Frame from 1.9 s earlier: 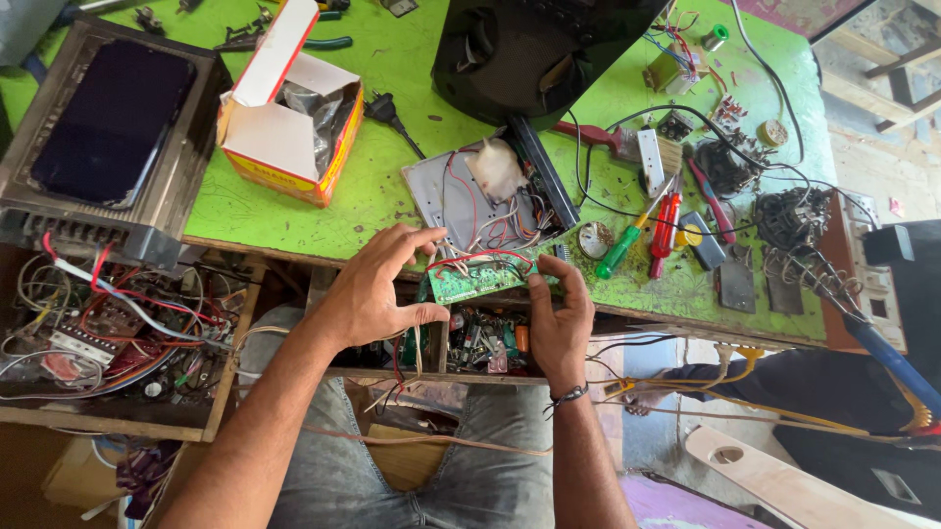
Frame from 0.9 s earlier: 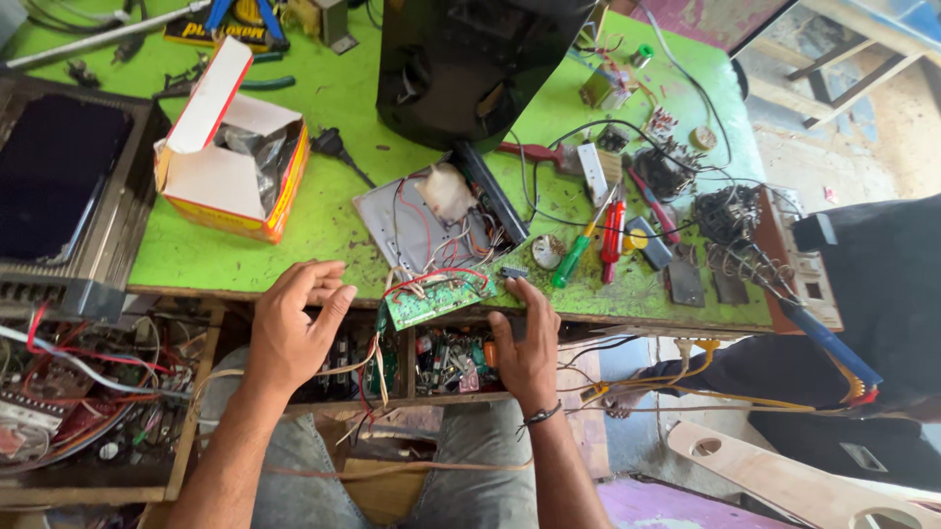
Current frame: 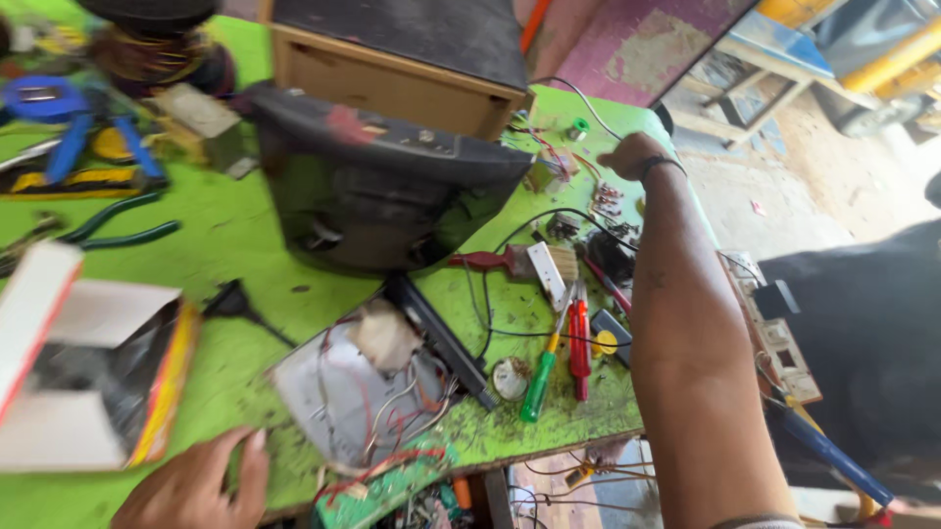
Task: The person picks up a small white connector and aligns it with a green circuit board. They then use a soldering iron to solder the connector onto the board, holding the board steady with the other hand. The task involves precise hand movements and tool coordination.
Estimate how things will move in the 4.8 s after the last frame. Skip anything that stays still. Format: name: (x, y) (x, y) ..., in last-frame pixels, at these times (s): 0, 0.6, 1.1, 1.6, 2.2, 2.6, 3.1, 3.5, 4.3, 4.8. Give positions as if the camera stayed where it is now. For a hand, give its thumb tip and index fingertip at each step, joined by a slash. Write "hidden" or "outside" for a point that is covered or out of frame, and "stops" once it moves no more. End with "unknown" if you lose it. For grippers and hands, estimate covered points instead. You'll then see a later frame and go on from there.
green spool of solder wire: (578, 129) (582, 131) (497, 345) outside outside outside outside outside outside outside
small round flux tin: (512, 378) (512, 378) (512, 378) (512, 378) (512, 378) (512, 378) (512, 378) (510, 371) outside outside
left hand: (255, 431)/(245, 422) (282, 398)/(270, 390) outside outside outside outside outside outside outside outside
right hand: (578, 148)/(607, 153) (561, 136)/(562, 119) (671, 442)/(666, 389) outside outside outside (524, 463)/(539, 434) (493, 387)/(523, 342) outside outside

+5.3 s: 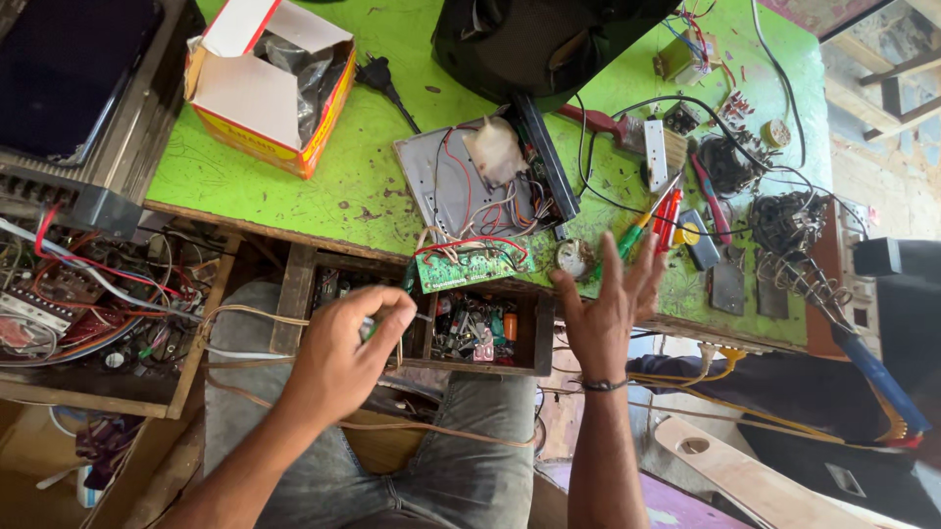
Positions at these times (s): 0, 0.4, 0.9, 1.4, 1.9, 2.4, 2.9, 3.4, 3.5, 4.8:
green spool of solder wire: (368, 328) (405, 272) (384, 262) (341, 219) (372, 250) (408, 256) stops
blue-handled soldering iron: (854, 345) (854, 345) (873, 375) (857, 372) (879, 419) (667, 345) (652, 339) stops
left hand: (413, 313)/(410, 309) (442, 284)/(433, 273) (418, 270)/(412, 259) (384, 232)/(379, 230) (411, 280)/(415, 268) (442, 284)/(448, 272) stops
right hand: (564, 279)/(612, 246) (871, 411)/(849, 392) (882, 398)/(855, 387) (868, 398)/(861, 379) (931, 469)/(908, 450) (681, 363)/(705, 362) (664, 352)/(686, 350) stops

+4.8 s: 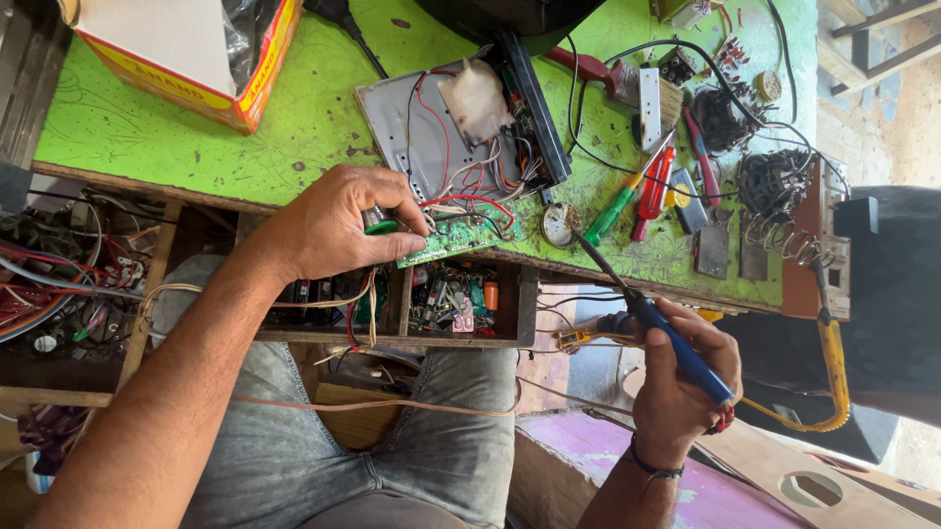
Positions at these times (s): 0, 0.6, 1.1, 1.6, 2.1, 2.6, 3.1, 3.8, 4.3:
blue-handled soldering iron: (650, 317) (635, 317) (645, 327) (580, 352) (570, 340) stops
left hand: (420, 251)/(418, 235) (418, 246)/(416, 233) (423, 252)/(427, 239) (430, 247)/(435, 234) stops
right hand: (655, 326)/(679, 322) (672, 334)/(665, 328) (682, 345)/(671, 328) (596, 381)/(620, 355) (584, 363)/(602, 337) (585, 360)/(602, 337) (593, 368)/(611, 342) (586, 362)/(602, 336) (595, 366)/(614, 338)

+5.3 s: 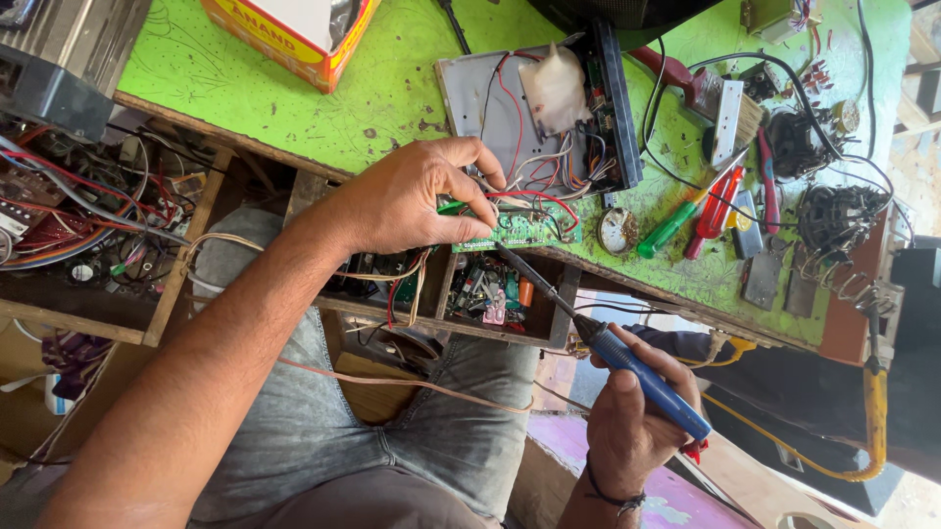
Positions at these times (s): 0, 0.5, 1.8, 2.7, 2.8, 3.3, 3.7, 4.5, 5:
blue-handled soldering iron: (609, 347) (610, 350) (607, 348) (609, 348) (613, 351) (606, 345) (605, 343) (608, 346) (627, 355)
right hand: (628, 374)/(648, 349) (631, 379)/(650, 352) (627, 375)/(645, 349) (627, 374)/(646, 349) (633, 378)/(649, 353) (626, 372)/(647, 347) (625, 371)/(647, 347) (627, 373)/(647, 348) (649, 397)/(664, 374)

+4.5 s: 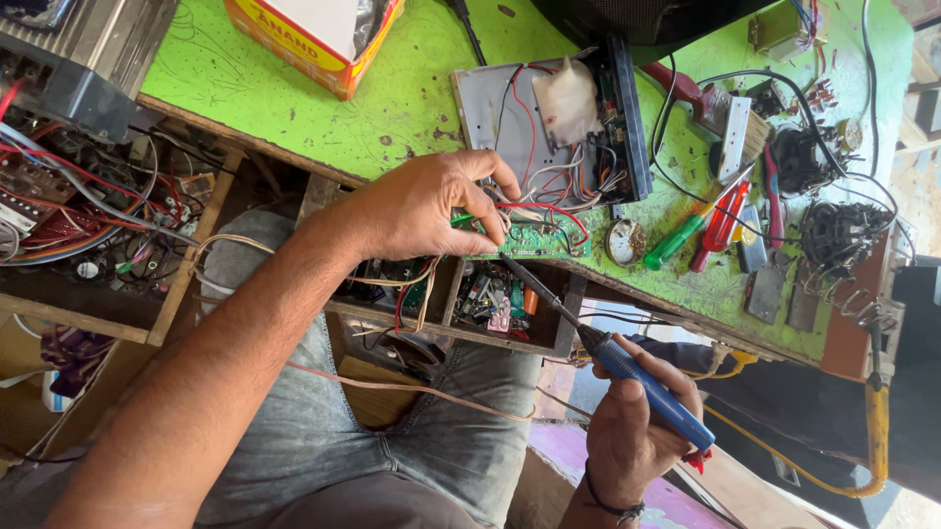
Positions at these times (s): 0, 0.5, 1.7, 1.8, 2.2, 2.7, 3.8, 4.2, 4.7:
green spool of solder wire: (463, 219) (457, 199) (427, 255) (433, 214) (442, 210) (446, 214) stops
blue-handled soldering iron: (613, 357) (632, 367) (646, 419) (652, 418) (609, 373) (602, 365) (619, 373) (603, 365) (602, 360)
left hand: (488, 258)/(495, 245) (493, 230)/(489, 225) (476, 293)/(482, 283) (470, 259)/(475, 249) (472, 249)/(477, 236) stops
right hand: (632, 385)/(653, 361) (654, 409)/(668, 387) (641, 448)/(671, 443) (667, 456)/(696, 435) (630, 407)/(647, 380) (618, 395)/(633, 369) (632, 404)/(649, 377) (618, 396)/(633, 369) (618, 392)/(632, 365)

